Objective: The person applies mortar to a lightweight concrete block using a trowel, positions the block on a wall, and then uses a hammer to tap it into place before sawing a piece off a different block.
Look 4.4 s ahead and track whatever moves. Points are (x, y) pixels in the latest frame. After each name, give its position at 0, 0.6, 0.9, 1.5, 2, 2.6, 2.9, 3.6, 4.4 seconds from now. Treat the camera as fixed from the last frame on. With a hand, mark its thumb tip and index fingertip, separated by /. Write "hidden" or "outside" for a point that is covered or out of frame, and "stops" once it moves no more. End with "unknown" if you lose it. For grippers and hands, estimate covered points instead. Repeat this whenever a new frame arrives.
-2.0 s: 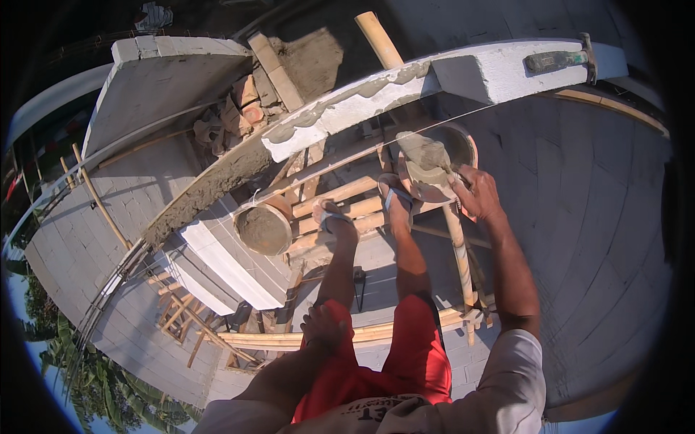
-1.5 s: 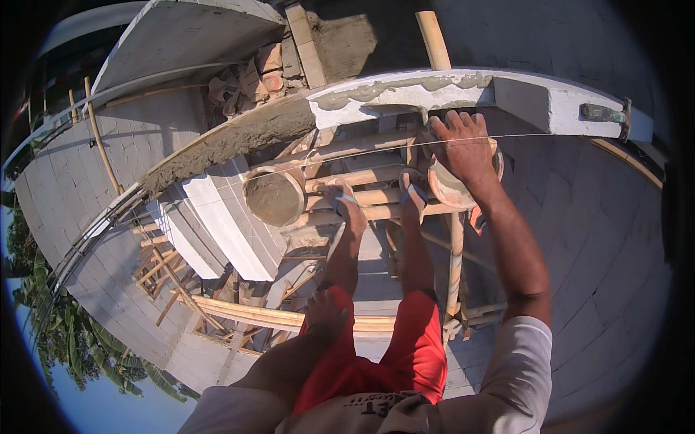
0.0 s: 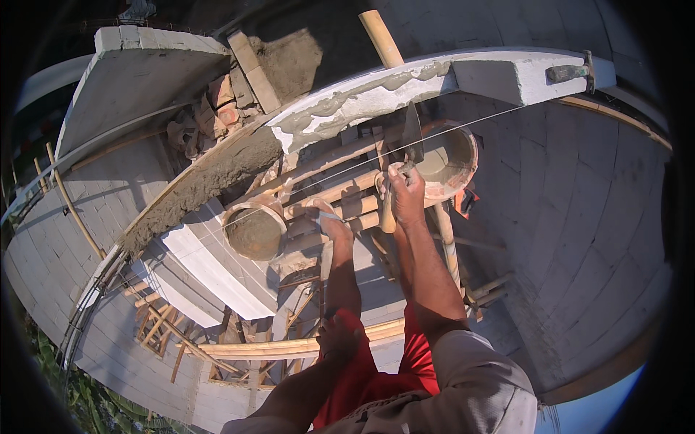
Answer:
steel trowel with wooden handle: (409, 143) (433, 178) (435, 169) (433, 146) (383, 133) (361, 135) (419, 183) (431, 183) (413, 192)
left hand: (359, 331)/(334, 317) (354, 332)/(329, 316) (350, 330)/(325, 313) (340, 330)/(313, 311) stops
right hand: (392, 170)/(388, 170) (431, 199)/(438, 206) (431, 181)/(437, 185) (426, 172)/(420, 170) (356, 146)/(373, 148) (345, 152)/(359, 150) (401, 213)/(418, 203) (430, 214)/(427, 208) (406, 224)/(418, 215)

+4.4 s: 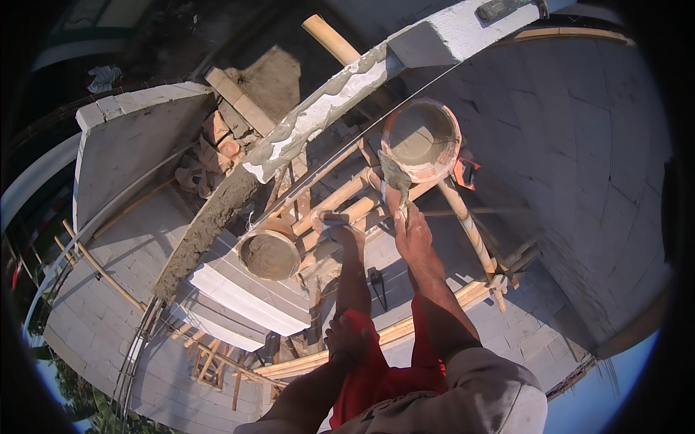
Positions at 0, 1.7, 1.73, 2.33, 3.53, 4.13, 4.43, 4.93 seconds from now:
steel trowel with wooden handle: (399, 182) (450, 144) (443, 147) (428, 158) (440, 78) (448, 146) (439, 144) (408, 169)
left hand: (366, 331)/(340, 318) (367, 327)/(341, 314) (367, 327)/(341, 315) (366, 328)/(339, 315) (369, 326)/(342, 315) (375, 325)/(348, 314) (384, 318)/(359, 311) (345, 305)/(349, 305)
right hand: (399, 216)/(411, 204) (475, 168)/(480, 161) (469, 167)/(473, 159) (443, 186)/(448, 172) (461, 113)/(463, 102) (460, 175)/(468, 163) (442, 169)/(451, 155) (433, 186)/(434, 167)

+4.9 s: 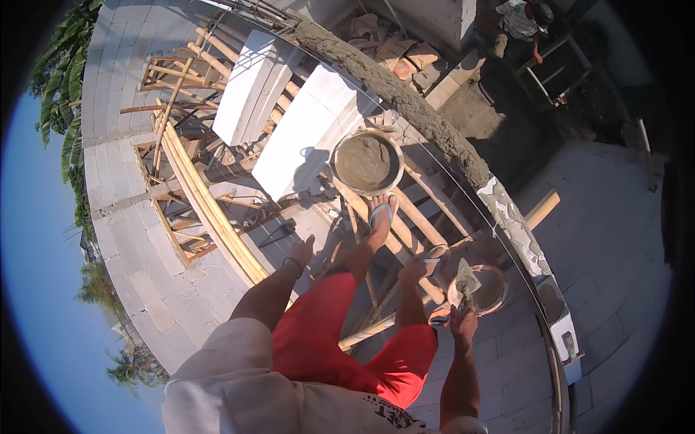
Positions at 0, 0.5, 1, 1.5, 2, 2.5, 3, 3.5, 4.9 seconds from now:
steel trowel with wooden handle: (466, 286) (372, 150) (340, 82) (328, 89) (310, 104) (372, 160) (463, 260) (482, 273) (413, 213)
orange bucket of thin mortar: (479, 290) (479, 290) (479, 290) (479, 290) (479, 290) (479, 290) (479, 290) (479, 291) (429, 226)
white lightweight concrete block: (302, 130) (315, 131) (315, 137) (304, 150) (240, 165) (194, 158) (248, 155) (264, 149) (247, 171)
left hand: (320, 240)/(316, 241) (280, 201)/(287, 208) (275, 187)/(287, 188) (266, 208)/(278, 207) (192, 217)/(195, 217) (208, 220)/(193, 216) (210, 200)/(188, 191) (195, 195)/(182, 188) (212, 212)/(190, 205)
right hand: (457, 308)/(469, 305) (383, 167)/(390, 158) (351, 101)/(357, 86) (339, 109)/(348, 96) (311, 125)/(328, 115) (370, 188)/(380, 178) (455, 284)/(470, 278) (479, 297)/(489, 291) (409, 240)/(421, 234)

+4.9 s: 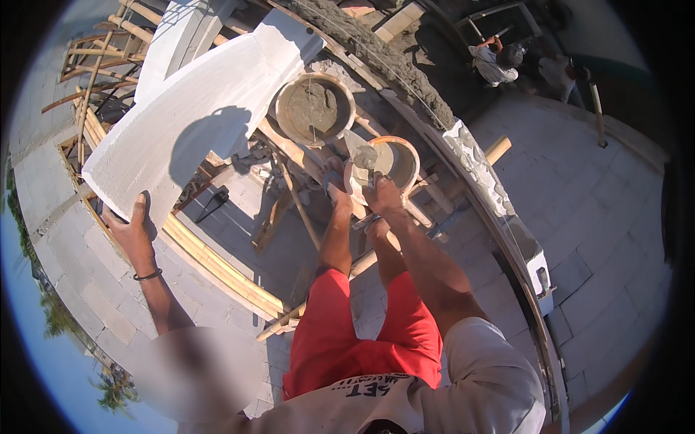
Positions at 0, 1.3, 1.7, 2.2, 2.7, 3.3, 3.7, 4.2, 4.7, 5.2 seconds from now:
steel trowel with wooden handle: (365, 159) (381, 167) (378, 183) (259, 149) (207, 162) (201, 111) (233, 96) (383, 174) (380, 173) (370, 178)
white lightweight concrete block: (177, 130) (189, 146) (187, 152) (159, 175) (160, 179) (165, 175) (173, 175) (172, 174) (180, 155) (171, 166)
left hand: (140, 195)/(113, 193) (162, 235)/(137, 235) (160, 237)/(139, 233) (167, 217)/(138, 213) (178, 213)/(145, 212) (182, 218)/(146, 217) (187, 225)/(153, 224) (177, 224)/(145, 223) (153, 229)/(133, 228) (162, 228)/(138, 226)
right hand: (364, 188)/(375, 180) (384, 175)/(389, 176) (398, 196)/(402, 187) (278, 182)/(282, 173) (233, 175)/(223, 157) (232, 119)/(217, 108) (262, 123)/(261, 107) (387, 185)/(398, 177) (383, 177)/(391, 178) (389, 194)/(392, 182)

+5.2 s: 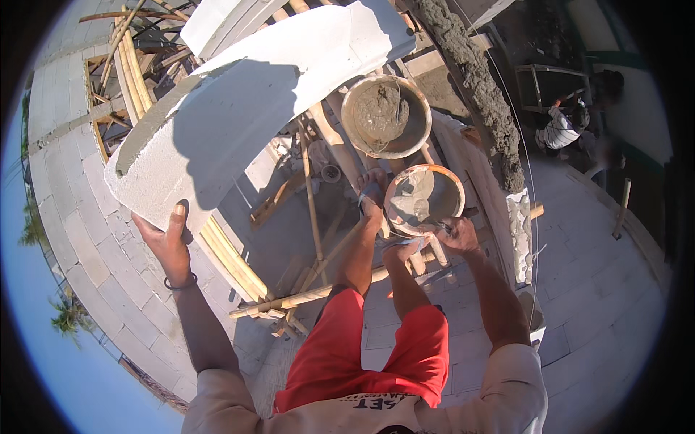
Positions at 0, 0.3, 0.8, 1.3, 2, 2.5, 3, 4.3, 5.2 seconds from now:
steel trowel with wooden handle: (418, 210) (346, 116) (285, 96) (197, 100) (303, 37) (341, 48) (298, 56) (427, 223) (429, 201)
white lightweight concrete block: (206, 130) (204, 146) (212, 146) (196, 135) (204, 124) (211, 130) (210, 134) (240, 105) (241, 99)
left hand: (177, 207)/(144, 192) (200, 214)/(157, 196) (214, 216)/(168, 199) (213, 198)/(162, 178) (210, 200)/(161, 181) (213, 209)/(165, 191) (210, 208)/(166, 189) (173, 190)/(146, 178) (174, 195)/(141, 183)
right hand: (433, 233)/(438, 220) (361, 155)/(368, 149) (330, 149)/(335, 123) (254, 160)/(251, 116) (335, 87)/(338, 65) (370, 103)/(376, 75) (326, 72)/(323, 92) (427, 244)/(437, 235) (432, 219)/(432, 218)

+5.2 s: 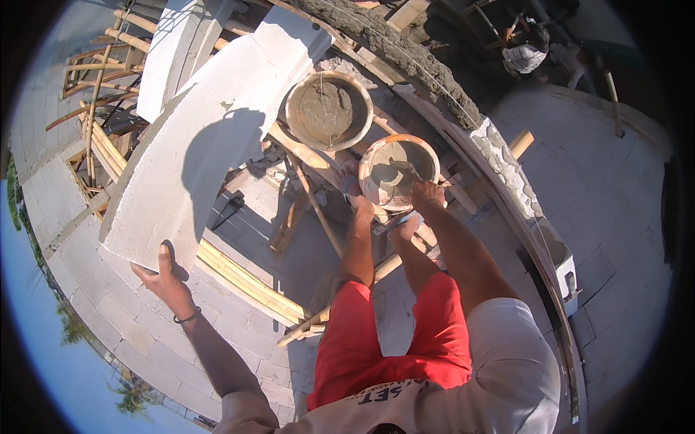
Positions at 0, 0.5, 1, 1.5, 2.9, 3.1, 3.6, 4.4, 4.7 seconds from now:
white lightweight concrete block: (187, 154) (188, 151) (182, 157) (188, 152) (162, 155) (146, 132) (107, 133) (110, 338) (206, 388)
left hand: (161, 247)/(137, 247) (151, 249)/(133, 247) (160, 247)/(137, 245) (157, 245)/(136, 245) (159, 228)/(123, 216) (147, 206)/(107, 194) (69, 170)/(54, 158) unknown
right hand: (415, 188)/(416, 186) (412, 187)/(412, 186) (421, 186)/(421, 182) (405, 190)/(405, 183) (371, 192)/(381, 166) (355, 195)/(365, 169) (309, 214)/(315, 177) (240, 291)/(236, 277) (330, 362)/(320, 353)

